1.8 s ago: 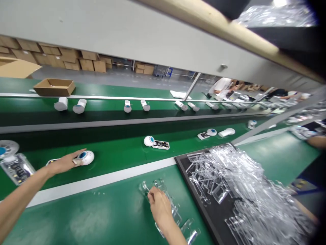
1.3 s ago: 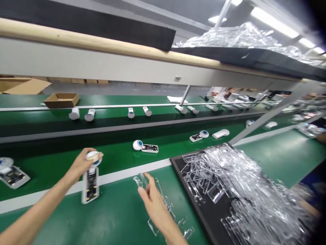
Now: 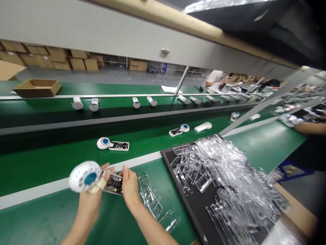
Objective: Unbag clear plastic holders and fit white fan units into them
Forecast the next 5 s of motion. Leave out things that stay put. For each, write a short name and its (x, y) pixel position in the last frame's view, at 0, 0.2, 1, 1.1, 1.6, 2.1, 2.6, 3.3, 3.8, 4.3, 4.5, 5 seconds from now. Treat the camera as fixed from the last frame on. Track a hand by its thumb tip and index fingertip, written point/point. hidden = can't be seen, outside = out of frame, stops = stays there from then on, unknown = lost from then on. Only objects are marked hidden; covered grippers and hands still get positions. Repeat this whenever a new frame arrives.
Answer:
white handheld fan unit: (98, 180) (87, 180) (15, 182) (15, 182) hidden hidden hidden hidden hidden hidden hidden hidden
white handheld fan unit: (113, 144) (113, 144) (124, 151) (127, 153) (135, 159) (130, 159) (128, 179) (47, 161) stops
white handheld fan unit: (179, 130) (179, 130) (179, 130) (179, 130) (179, 130) (179, 130) (179, 130) (179, 130) (150, 141) (110, 173) (95, 189) (88, 198)
clear plastic holder: (145, 186) (145, 182) (130, 156) (132, 159) (144, 167) (151, 166) (153, 164) hidden hidden hidden hidden hidden
clear plastic holder: hidden (144, 213) (144, 213) (144, 213) (144, 213) (144, 213) (144, 213) (144, 213) (138, 208) (132, 203) (134, 205) (118, 186)
clear plastic holder: hidden hidden hidden hidden (152, 201) (152, 201) (152, 201) (146, 194) (155, 181) (159, 189) stops
right hand: (130, 165)/(122, 177) (141, 178)/(144, 173) (132, 163)/(136, 149) (131, 163)/(135, 149) (142, 173)/(145, 156) (160, 153)/(149, 161) (163, 152)/(153, 162) (152, 204)/(147, 190) (159, 191)/(152, 187) (129, 229)/(122, 205) (143, 224)/(127, 204) (127, 188)/(128, 171)

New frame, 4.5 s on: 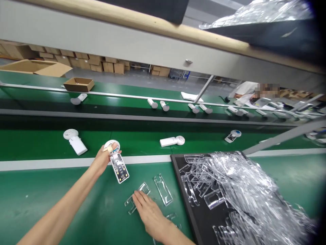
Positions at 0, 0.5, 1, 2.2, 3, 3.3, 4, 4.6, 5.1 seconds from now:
white handheld fan unit: (117, 162) (112, 166) (129, 162) hidden (102, 140) (102, 140) (102, 140) hidden hidden
white handheld fan unit: (172, 142) (172, 142) (172, 142) (172, 142) (141, 159) (143, 158) (141, 161) hidden hidden
white handheld fan unit: (233, 136) (233, 136) (233, 136) (233, 136) (233, 136) (233, 136) (233, 136) (233, 136) (199, 136)
clear plastic holder: (138, 197) (129, 173) (131, 171) hidden (101, 144) (101, 144) (101, 144) hidden hidden
clear plastic holder: (164, 189) (164, 189) (164, 189) (160, 184) (152, 162) (150, 165) (161, 171) hidden hidden
left hand: (118, 144)/(115, 145) (119, 149)/(119, 149) (129, 151)/(129, 150) unknown
right hand: (143, 218)/(132, 195) (135, 178)/(138, 164) (133, 177)/(137, 161) (161, 192)/(161, 183) (148, 162)/(152, 151) (147, 169)/(152, 156) (171, 167)/(160, 166) (164, 219)/(164, 212) unknown

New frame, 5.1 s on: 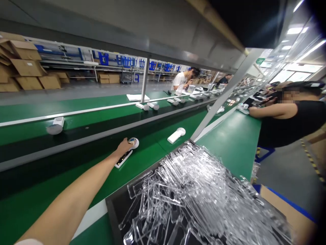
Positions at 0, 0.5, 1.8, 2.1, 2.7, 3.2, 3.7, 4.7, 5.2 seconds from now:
white handheld fan unit: (127, 152) (115, 166) (87, 210) (58, 180) (33, 186) (10, 191) (10, 191) hidden hidden
white handheld fan unit: (176, 135) (176, 135) (176, 135) (176, 135) (154, 146) hidden hidden hidden hidden
clear plastic holder: hidden hidden (103, 220) (55, 190) (33, 197) (10, 203) (10, 203) hidden hidden
left hand: (134, 139)/(131, 139) (125, 148)/(116, 141) (96, 201)/(97, 195) (72, 156)/(68, 154) (160, 153)/(160, 142) (72, 155)/(81, 154) unknown

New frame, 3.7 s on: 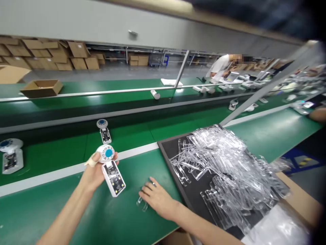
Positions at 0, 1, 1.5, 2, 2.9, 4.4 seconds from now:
white handheld fan unit: (111, 170) (130, 217) hidden hidden hidden hidden
clear plastic holder: (144, 200) (134, 200) hidden hidden hidden hidden
left hand: (103, 151)/(108, 149) (135, 192)/(139, 177) unknown
right hand: (154, 202)/(139, 196) (157, 208)/(146, 201) outside outside outside outside

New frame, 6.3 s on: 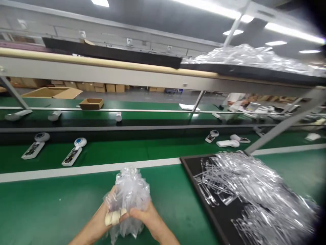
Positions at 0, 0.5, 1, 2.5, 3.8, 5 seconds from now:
bunch of bagged clear plastic holders: (129, 201) (120, 195) (133, 188) (130, 193) (122, 201) (114, 196)
left hand: (128, 213)/(125, 183) (112, 186)/(115, 178) (125, 188)/(131, 172) (104, 182)/(110, 186) unknown
right hand: (131, 212)/(128, 190) (124, 195)/(127, 186) (137, 180)/(139, 168) (147, 178)/(141, 180) (142, 192)/(143, 185) (130, 183)/(124, 179)

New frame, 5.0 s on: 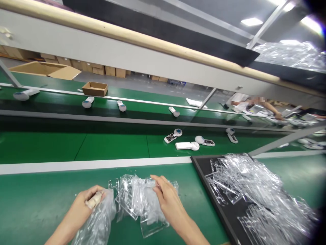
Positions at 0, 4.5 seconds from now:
right hand: (156, 188)/(148, 182) (163, 195)/(150, 200)

